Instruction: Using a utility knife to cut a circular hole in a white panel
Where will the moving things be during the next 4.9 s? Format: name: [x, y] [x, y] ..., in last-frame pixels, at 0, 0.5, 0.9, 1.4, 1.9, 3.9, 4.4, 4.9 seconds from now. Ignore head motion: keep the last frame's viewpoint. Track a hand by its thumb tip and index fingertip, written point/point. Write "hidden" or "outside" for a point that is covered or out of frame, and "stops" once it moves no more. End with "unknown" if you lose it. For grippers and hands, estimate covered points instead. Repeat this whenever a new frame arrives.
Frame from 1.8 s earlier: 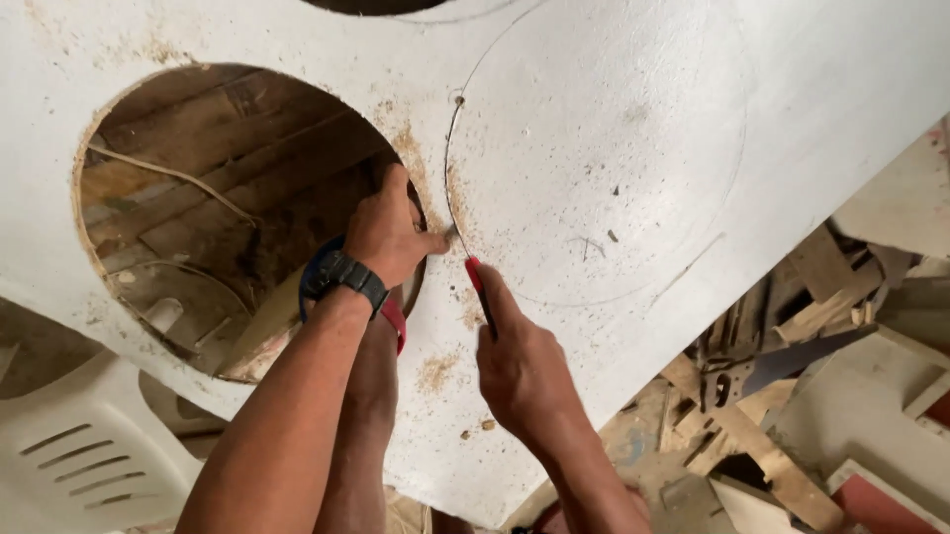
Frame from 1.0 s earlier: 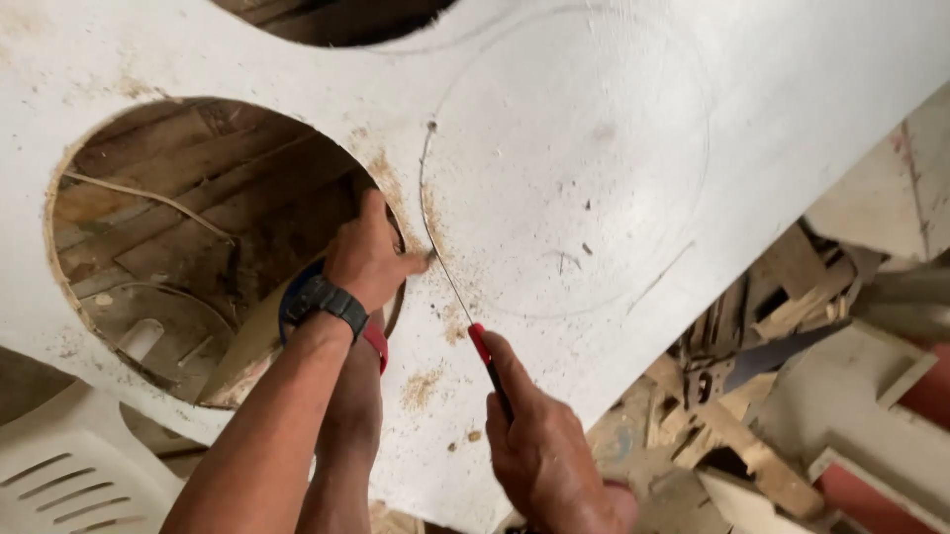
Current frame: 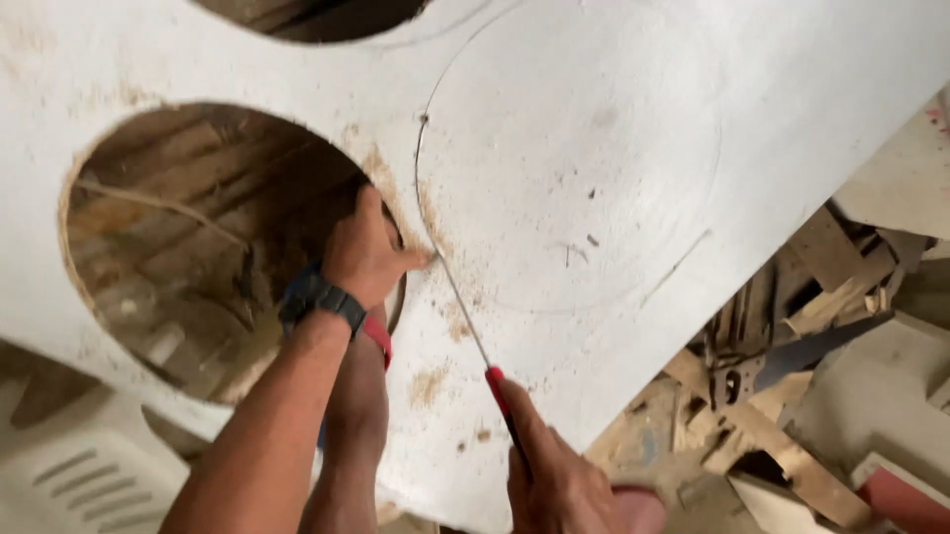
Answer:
red and black handled keyhole saw: [497, 386] [454, 291] [471, 325] [447, 290] [451, 285] [477, 322] stops
left hand: [430, 251]/[390, 200] [425, 249]/[383, 208] [434, 256]/[396, 202] [429, 257]/[387, 213] [428, 249]/[390, 202] [364, 320]/[348, 303] [350, 428]/[321, 397] outside
right hand: [507, 412]/[484, 329] [471, 332]/[455, 269] [493, 384]/[476, 308] [473, 343]/[455, 280] [465, 334]/[450, 268] outside/[716, 508] outside [528, 495]/[532, 459]

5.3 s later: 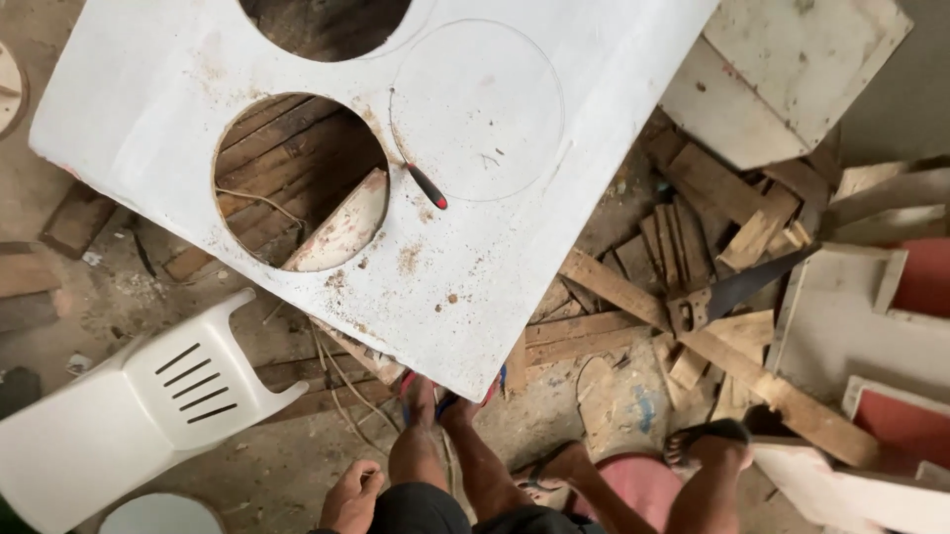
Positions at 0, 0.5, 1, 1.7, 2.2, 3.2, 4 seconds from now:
large white panel with circular holes: [423, 67] [423, 67] [423, 67] [423, 94] [420, 91] [445, 80] [398, 70]
cream wooden box with pink stains: [349, 227] [349, 227] [349, 227] [345, 239] [350, 243] [310, 235] [310, 235]
left hand: [380, 467]/[380, 471] [370, 434]/[375, 440] [360, 401]/[378, 407] [370, 395]/[384, 374] [371, 387]/[377, 387] [361, 289]/[339, 287] [390, 166]/[370, 167]

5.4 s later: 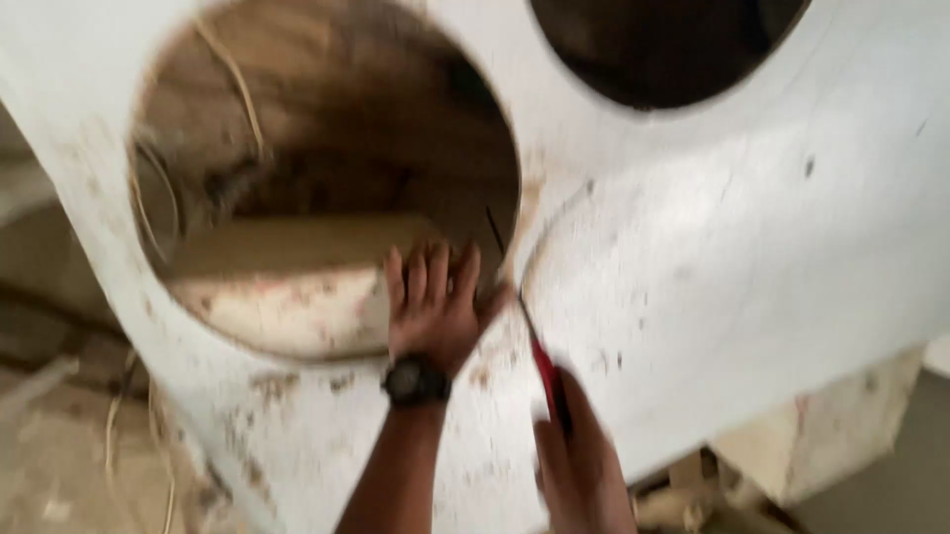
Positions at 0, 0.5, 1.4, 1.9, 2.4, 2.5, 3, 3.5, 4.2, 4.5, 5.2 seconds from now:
red and black handled keyhole saw: [545, 368] [542, 376] [545, 387] [547, 393] [532, 344] [543, 385] [534, 340] [525, 344] [527, 344] [542, 362] [556, 440]
right hand: [560, 399]/[557, 337] [536, 407]/[541, 357] unknown

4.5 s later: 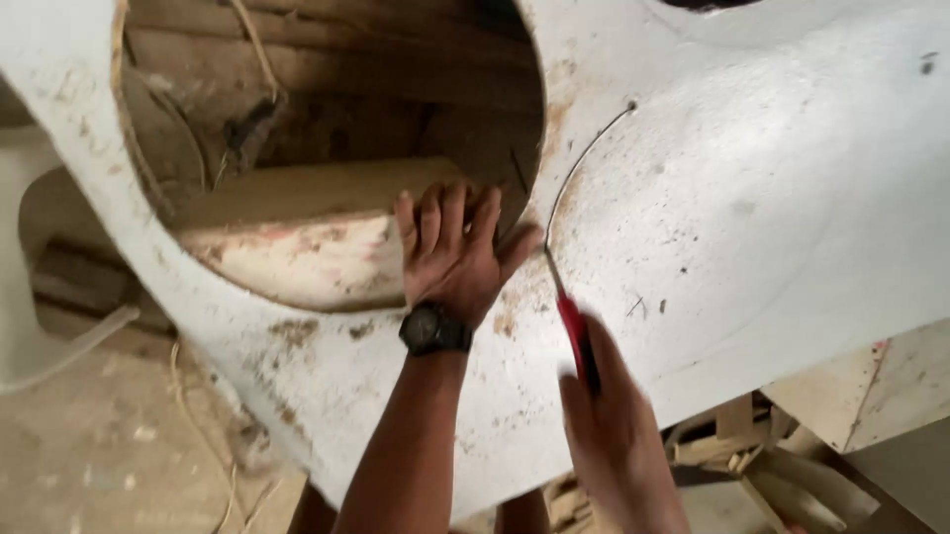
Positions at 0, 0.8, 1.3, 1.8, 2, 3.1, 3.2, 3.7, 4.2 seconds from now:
red and black handled keyhole saw: [572, 322] [586, 403] [555, 285] [557, 310] [558, 320] [589, 436] [587, 403] [586, 405] [553, 345]
right hand: [561, 369]/[579, 309] [583, 455]/[592, 386] [553, 345]/[554, 293] unknown

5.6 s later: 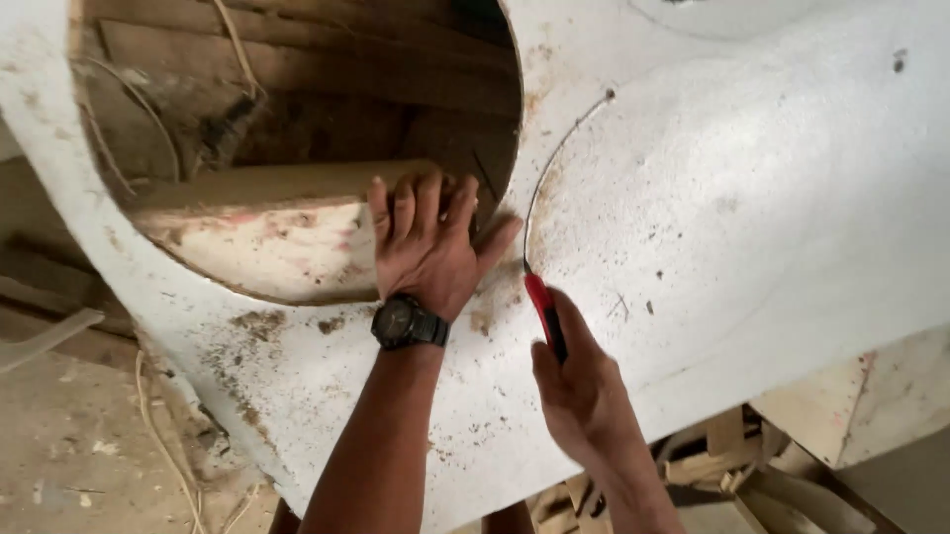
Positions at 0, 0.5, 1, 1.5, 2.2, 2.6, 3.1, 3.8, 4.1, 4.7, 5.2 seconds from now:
red and black handled keyhole saw: [542, 303] [533, 309] [532, 303] [531, 297] [572, 422] [520, 298] [524, 296] [527, 315] [571, 408] [526, 294] [521, 291]

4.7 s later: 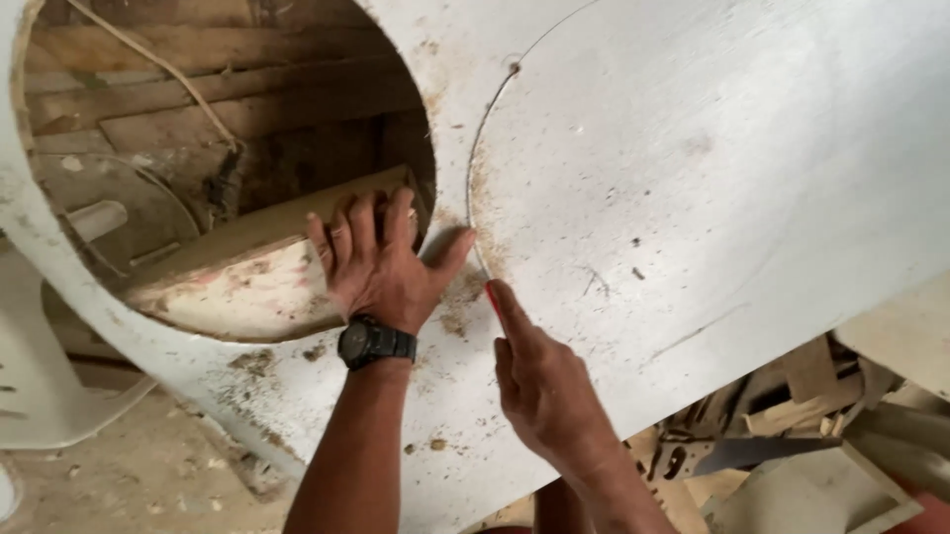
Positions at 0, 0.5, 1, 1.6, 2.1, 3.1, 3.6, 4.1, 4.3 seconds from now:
red and black handled keyhole saw: [496, 301] [493, 298] [508, 310] [517, 328] [568, 443] [508, 327] [526, 319] [597, 419] [521, 313]
left hand: [469, 232]/[404, 200] [472, 229]/[404, 197] [475, 224]/[408, 189] [473, 224]/[404, 192] [469, 226]/[402, 198] [471, 232]/[402, 193] [486, 228]/[415, 179] [485, 226]/[413, 184] [486, 225]/[408, 188]
right hand: [496, 353]/[495, 284] [495, 338]/[496, 278] [520, 359]/[517, 295] [531, 381]/[522, 312] [553, 441]/[545, 365] [517, 375]/[513, 307] [540, 367]/[538, 304] [592, 455]/[592, 382] [516, 337]/[517, 273]

